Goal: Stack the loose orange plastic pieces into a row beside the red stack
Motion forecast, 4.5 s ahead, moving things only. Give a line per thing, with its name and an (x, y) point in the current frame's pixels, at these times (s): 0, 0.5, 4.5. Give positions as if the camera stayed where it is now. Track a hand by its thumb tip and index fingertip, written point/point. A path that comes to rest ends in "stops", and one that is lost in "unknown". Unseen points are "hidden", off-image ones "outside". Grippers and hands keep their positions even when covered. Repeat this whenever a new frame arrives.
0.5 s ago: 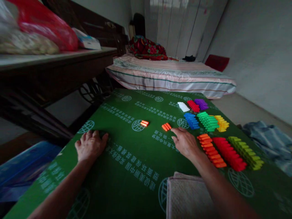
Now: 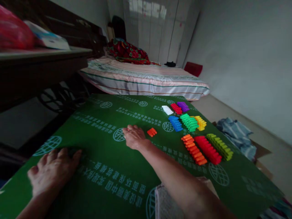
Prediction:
right hand: (128, 137)/(125, 134) (151, 161)/(144, 163) (194, 147)/(197, 134)

